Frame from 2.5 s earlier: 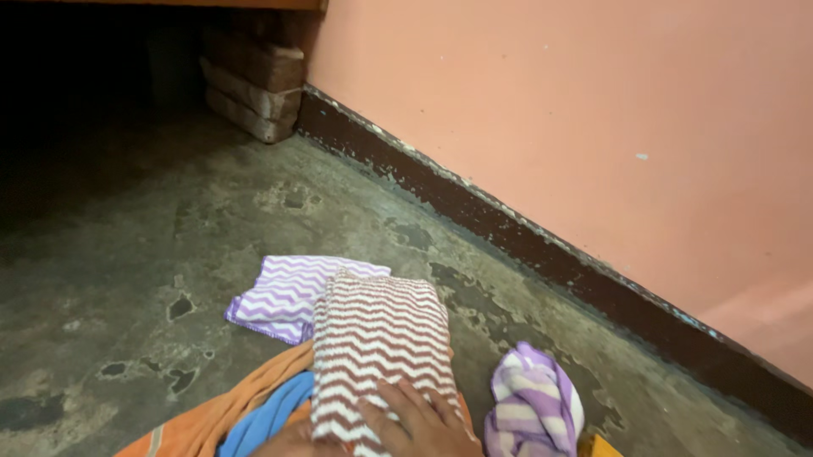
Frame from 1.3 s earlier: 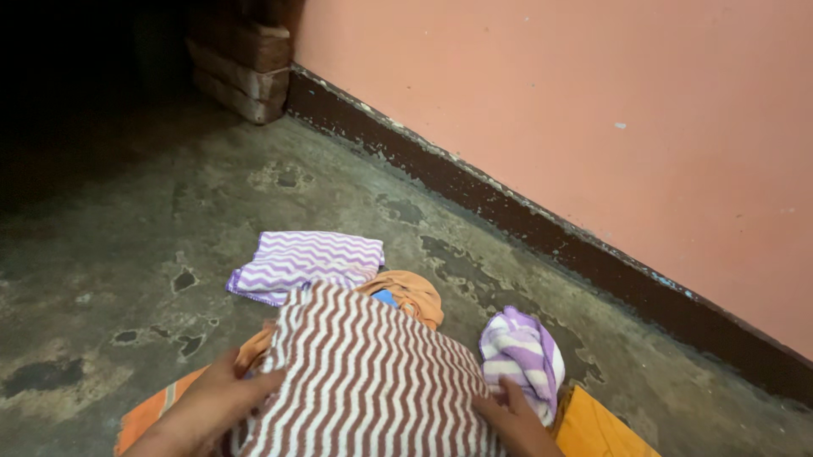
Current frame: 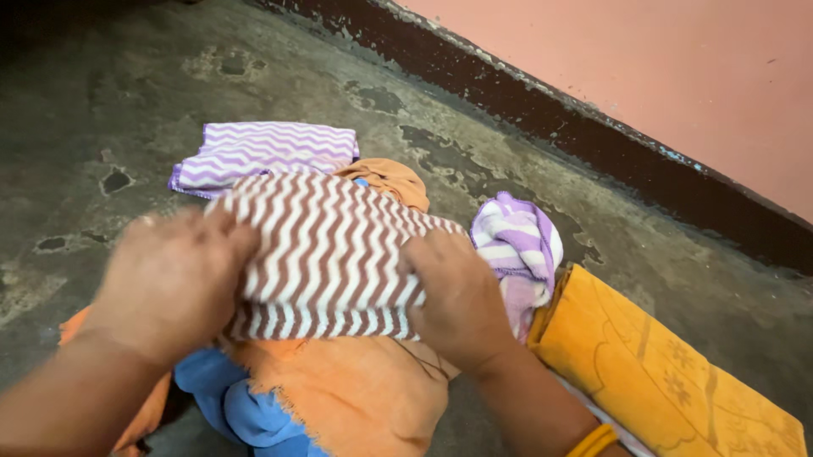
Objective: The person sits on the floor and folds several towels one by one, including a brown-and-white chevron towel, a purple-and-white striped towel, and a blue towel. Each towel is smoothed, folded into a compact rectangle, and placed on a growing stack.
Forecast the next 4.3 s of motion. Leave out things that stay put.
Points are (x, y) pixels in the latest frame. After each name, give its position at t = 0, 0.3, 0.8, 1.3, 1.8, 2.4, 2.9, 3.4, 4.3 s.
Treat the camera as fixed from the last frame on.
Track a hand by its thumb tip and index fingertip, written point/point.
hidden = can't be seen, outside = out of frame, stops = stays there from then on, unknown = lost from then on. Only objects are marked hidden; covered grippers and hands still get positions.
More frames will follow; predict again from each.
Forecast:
brown-and-white chevron towel: (333, 254) (333, 280) (323, 278) (335, 276) (323, 291) (327, 298) (311, 280) (329, 287) (517, 217)
left hand: (222, 283)/(238, 267) (272, 340)/(240, 326) (342, 261)/(300, 199) (337, 263)/(289, 203) (336, 269)/(288, 208) (355, 225)/(311, 197) (377, 254)/(346, 202) (353, 257)/(316, 199) (402, 101)/(475, 138)
right hand: (423, 303)/(415, 278) (401, 307)/(398, 289) (434, 269)/(457, 245) (456, 270)/(486, 227) (341, 225)/(349, 197) (406, 225)/(435, 204) (430, 260)/(451, 232) (428, 256)/(404, 231) (732, 193)/(657, 195)

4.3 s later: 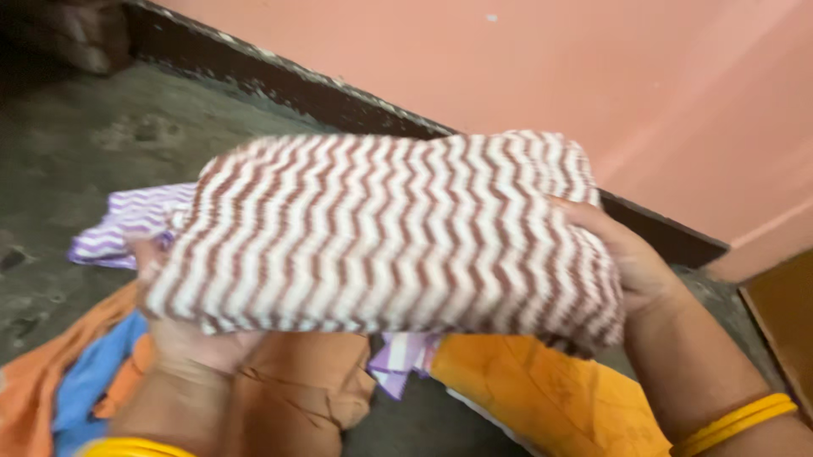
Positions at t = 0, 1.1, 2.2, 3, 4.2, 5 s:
brown-and-white chevron towel: (387, 235) outside (773, 424) hidden hidden hidden
purple-and-white striped towel: (404, 358) (404, 358) (404, 358) (404, 358) (449, 204) hidden
left hand: (224, 156)/(317, 175) (557, 339)/(518, 293) (648, 382)/(600, 312) (480, 316)/(465, 238) (373, 207)/(347, 96) unknown
right hand: (555, 205)/(515, 205) (729, 456)/(748, 443) (665, 383)/(684, 366) (653, 333)/(662, 332) (461, 148)/(460, 123) unknown

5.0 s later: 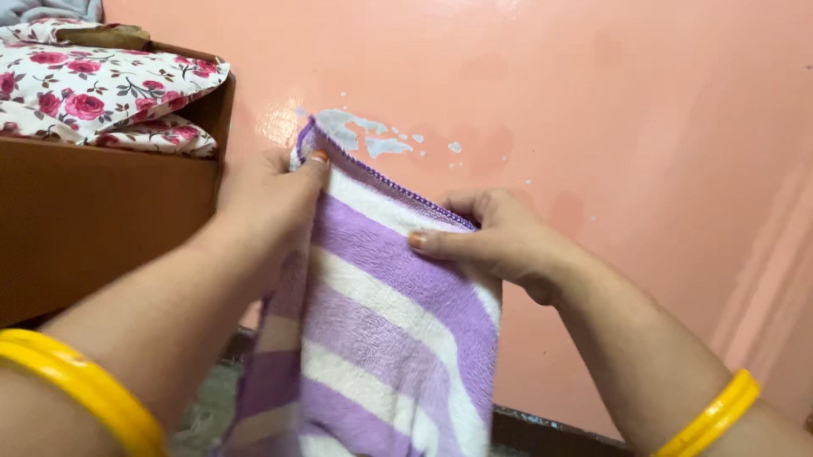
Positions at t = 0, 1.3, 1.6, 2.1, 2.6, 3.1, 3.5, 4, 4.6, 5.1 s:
purple-and-white striped towel: (381, 324) (322, 435) (310, 454) outside outside outside (354, 444) outside outside outside
left hand: (326, 163)/(333, 182) (235, 400)/(241, 395) (240, 339)/(239, 333) (337, 376)/(338, 370) (367, 306)/(360, 310) (372, 353)/(381, 354) (329, 364)/(340, 368) (343, 373)/(342, 385) (370, 408)/(361, 407) (307, 365)/(308, 375)
right hand: (417, 235)/(415, 226) (443, 282)/(438, 289) (459, 367)/(463, 362) (398, 350)/(389, 348) (360, 358)/(360, 306) (382, 285)/(376, 300) (465, 284)/(448, 292) (445, 305)/(437, 319) (361, 424)/(358, 413) (432, 404)/(423, 402)

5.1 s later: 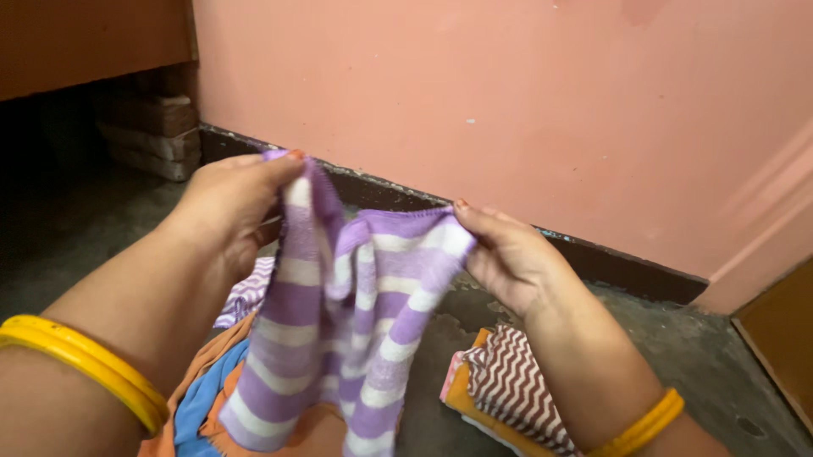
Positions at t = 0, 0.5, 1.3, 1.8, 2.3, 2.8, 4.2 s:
purple-and-white striped towel: (349, 317) (366, 345) (357, 318) (377, 288) (369, 270) (331, 246) (370, 267)
left hand: (306, 156)/(309, 168) (394, 219)/(393, 240) (390, 195)/(403, 208) (385, 108)/(406, 120) (296, 141)/(309, 145) (264, 74)/(283, 82) (236, 157)/(247, 165)
right hand: (458, 204)/(446, 205) (406, 242)/(405, 239) (420, 240)/(413, 197) (425, 338)/(379, 280) (479, 285)/(477, 271) (475, 248)/(480, 255) (494, 207)/(483, 178)

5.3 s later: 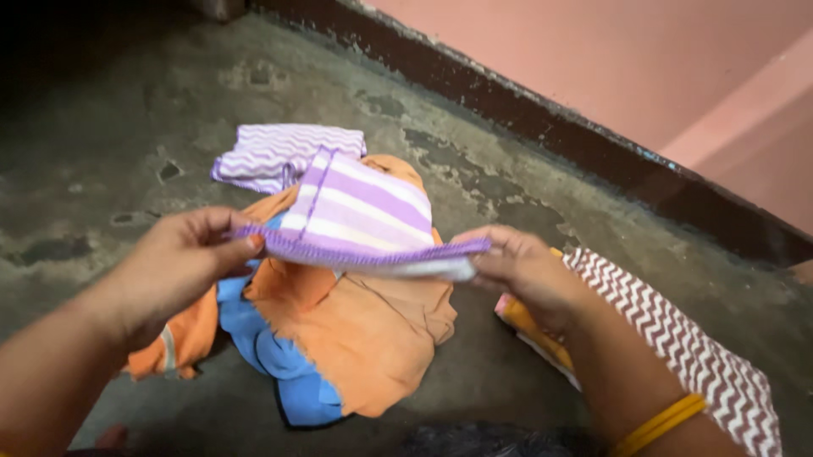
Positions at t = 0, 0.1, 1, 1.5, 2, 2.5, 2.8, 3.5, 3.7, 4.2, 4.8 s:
purple-and-white striped towel: (362, 228) (358, 242) (358, 229) (358, 236) (364, 219) (363, 254) (363, 264) (354, 244) (367, 246) (297, 209) (336, 221)
left hand: (259, 242)/(268, 243) (265, 279)/(271, 278) (302, 221)/(276, 181) (293, 263)/(300, 242) (291, 241)/(299, 213) (290, 232)/(296, 237) (320, 254)/(299, 212) (301, 248)/(260, 213) (311, 226)/(287, 196) (278, 190)/(341, 204) (227, 180)/(299, 182)
right hand: (472, 258)/(455, 245) (459, 289)/(442, 275) (432, 253)/(431, 227) (433, 271)/(425, 249) (442, 257)/(433, 236) (456, 244)/(435, 247) (429, 265)/(423, 254) (363, 281)/(378, 229) (325, 281)/(334, 222) (299, 244)/(296, 205) (426, 229)/(420, 220)

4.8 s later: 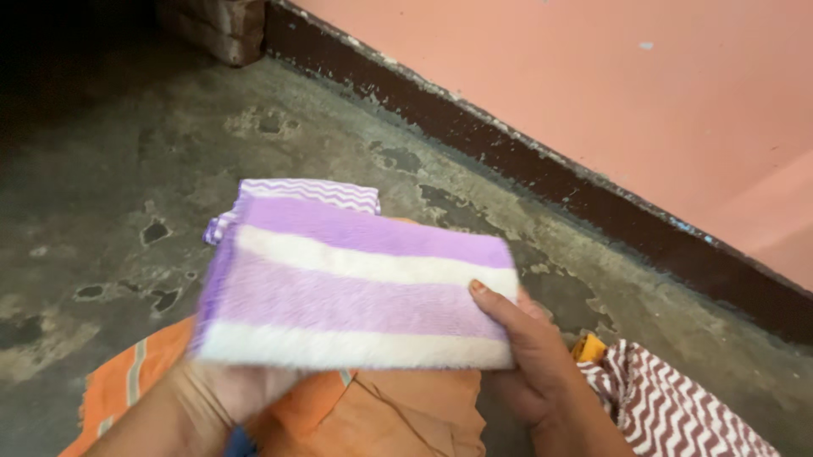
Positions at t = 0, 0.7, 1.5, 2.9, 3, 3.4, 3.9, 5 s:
purple-and-white striped towel: (358, 286) (375, 355) (643, 306) outside outside outside outside (645, 376)
left hand: (220, 233)/(315, 236) (320, 339)/(318, 348) (609, 264)/(643, 272) outside/(752, 425) outside/(746, 437) outside/(720, 415) (731, 448)/(694, 362) (273, 230)/(246, 200)
right hand: (471, 297)/(458, 281) (323, 398)/(340, 329) (701, 360)/(596, 318) outside/(774, 445) outside outside outside (305, 259)/(293, 208)

